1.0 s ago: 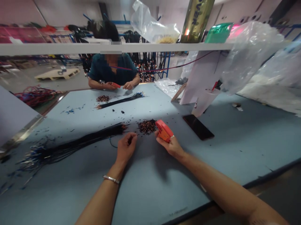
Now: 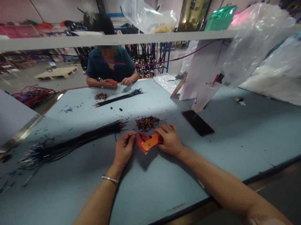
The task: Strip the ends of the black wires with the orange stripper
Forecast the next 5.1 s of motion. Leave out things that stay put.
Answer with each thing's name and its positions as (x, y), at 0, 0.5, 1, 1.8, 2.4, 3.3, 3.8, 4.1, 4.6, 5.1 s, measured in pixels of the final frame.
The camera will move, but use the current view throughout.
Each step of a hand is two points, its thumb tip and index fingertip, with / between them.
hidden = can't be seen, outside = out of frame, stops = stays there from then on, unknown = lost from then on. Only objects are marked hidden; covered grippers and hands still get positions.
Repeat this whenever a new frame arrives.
orange wire stripper: (150, 141) (155, 130) (156, 133) (152, 140) (152, 141) (152, 141) (153, 140) (152, 140) (152, 138) (157, 132)
left hand: (135, 135)/(137, 136) (135, 135)/(136, 135) (132, 134)/(132, 134) (133, 134)/(135, 135) (135, 135)/(136, 136) (134, 136)/(136, 137) (134, 135)/(136, 136) (134, 135)/(136, 136) (135, 134)/(137, 134) (131, 132)/(132, 132)
right hand: (156, 140)/(154, 132) (154, 141)/(153, 137) (157, 145)/(148, 138) (155, 151)/(146, 148) (154, 151)/(145, 148) (152, 153)/(147, 150) (150, 151)/(153, 153) (149, 150)/(153, 153) (149, 146)/(156, 151) (154, 137)/(156, 143)

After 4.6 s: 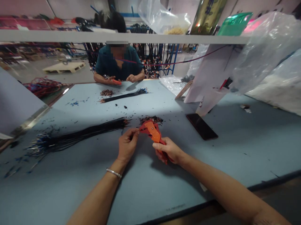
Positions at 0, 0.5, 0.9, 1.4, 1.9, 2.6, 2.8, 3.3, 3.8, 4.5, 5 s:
orange wire stripper: (156, 137) (161, 131) (159, 134) (153, 140) (153, 149) (154, 147) (154, 147) (154, 147) (154, 147) (153, 150) (157, 134)
short black wire: (131, 134) (128, 133) (129, 133) (124, 134) (137, 140) (144, 142) (144, 142) (137, 138) (137, 138) (130, 135) (127, 135)
left hand: (139, 132)/(140, 132) (135, 130)/(136, 130) (137, 130)/(137, 132) (129, 129)/(130, 129) (144, 137)/(145, 138) (149, 141)/(150, 142) (149, 142)/(151, 142) (142, 136)/(144, 136) (143, 135)/(144, 136) (135, 130)/(136, 132) (132, 130)/(132, 131)
right hand: (152, 144)/(159, 150) (157, 136)/(158, 143) (158, 140)/(154, 142) (157, 150)/(157, 142) (153, 157)/(154, 143) (158, 138)/(158, 141) (158, 138)/(159, 141) (165, 130)/(164, 132) (166, 128)/(163, 125) (161, 156)/(156, 144) (165, 140)/(154, 139)

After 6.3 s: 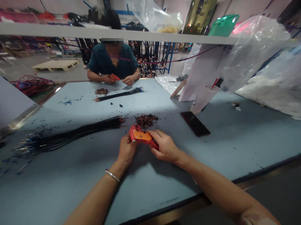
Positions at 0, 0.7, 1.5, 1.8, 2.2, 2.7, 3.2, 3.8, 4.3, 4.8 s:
orange wire stripper: (144, 137) (145, 136) (145, 135) (144, 133) (148, 126) (157, 126) (151, 135) stops
short black wire: (129, 139) (131, 139) (131, 137) (131, 135) (131, 133) (129, 132) stops
left hand: (141, 137)/(142, 135) (145, 138)/(144, 135) (143, 136)/(139, 140) (143, 132)/(139, 138) (140, 130)/(138, 133) (133, 130)/(135, 131) (133, 130)/(136, 129) (135, 130)/(137, 132) stops
right hand: (153, 147)/(145, 132) (153, 146)/(146, 132) (152, 142)/(147, 136) (151, 140)/(147, 135) (151, 134)/(149, 129) (157, 133)/(151, 130) (155, 144)/(147, 142) (154, 144)/(147, 142) (151, 144)/(148, 144) (148, 144)/(150, 146)

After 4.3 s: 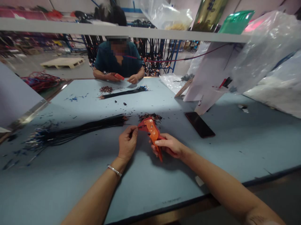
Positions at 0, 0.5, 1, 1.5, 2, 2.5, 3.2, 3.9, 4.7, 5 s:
orange wire stripper: (154, 135) (154, 134) (154, 134) (155, 132) (156, 130) (157, 129) (148, 135) (148, 134) (161, 124) (158, 129)
short black wire: (132, 132) (131, 132) (131, 132) (132, 131) (128, 130) (132, 132) (134, 137) (135, 137) (129, 128) (127, 126)
left hand: (138, 128)/(139, 130) (138, 128)/(139, 130) (138, 128)/(139, 131) (139, 127)/(139, 130) (134, 126)/(134, 128) (139, 128)/(139, 131) (147, 137)/(147, 136) (148, 134)/(145, 137) (131, 126)/(133, 125) (129, 126)/(131, 124)
right hand: (154, 143)/(151, 142) (152, 143)/(153, 145) (151, 142)/(156, 144) (153, 140)/(156, 143) (156, 139)/(151, 137) (155, 142)/(151, 136) (153, 141)/(151, 131) (155, 141)/(152, 135) (161, 131)/(157, 129) (159, 135)/(153, 134)

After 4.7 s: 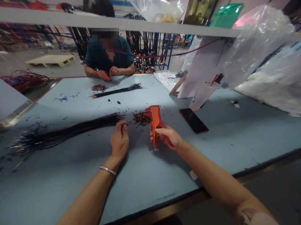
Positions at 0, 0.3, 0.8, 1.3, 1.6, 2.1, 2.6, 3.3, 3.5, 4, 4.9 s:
orange wire stripper: (156, 122) (153, 127) (149, 131) (149, 132) (149, 132) (148, 134) stops
short black wire: (123, 128) (121, 126) (117, 130) (116, 125) (124, 129) (124, 129) (126, 129) (126, 130) (126, 129) stops
left hand: (125, 126)/(127, 124) (123, 125)/(124, 124) (115, 123)/(116, 123) (115, 124)/(115, 123) (126, 129)/(127, 129) (128, 128)/(128, 130) (132, 128)/(133, 130) (132, 128)/(132, 130) (132, 128)/(132, 130) (131, 128)/(132, 129) (129, 127)/(130, 128)
right hand: (156, 130)/(151, 128) (154, 133)/(148, 133) (150, 140)/(146, 138) (150, 140)/(145, 137) (150, 140)/(145, 138) (150, 143)/(144, 140) (150, 144)/(144, 141) stops

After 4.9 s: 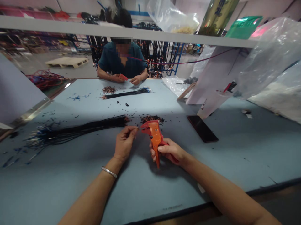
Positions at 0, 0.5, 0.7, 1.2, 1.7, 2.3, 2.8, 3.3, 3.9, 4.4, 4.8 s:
orange wire stripper: (157, 139) (157, 139) (157, 139) (157, 139) (157, 139) (157, 139) (157, 140) (156, 139) (161, 134) (158, 135) (161, 132)
right hand: (157, 149)/(151, 147) (158, 150)/(151, 147) (158, 150)/(151, 147) (158, 150)/(151, 147) (157, 149)/(152, 148) (158, 149)/(152, 148) (155, 149)/(153, 148) (153, 147)/(155, 150) (158, 139)/(159, 143) (157, 145)/(152, 142) (156, 145)/(154, 139)

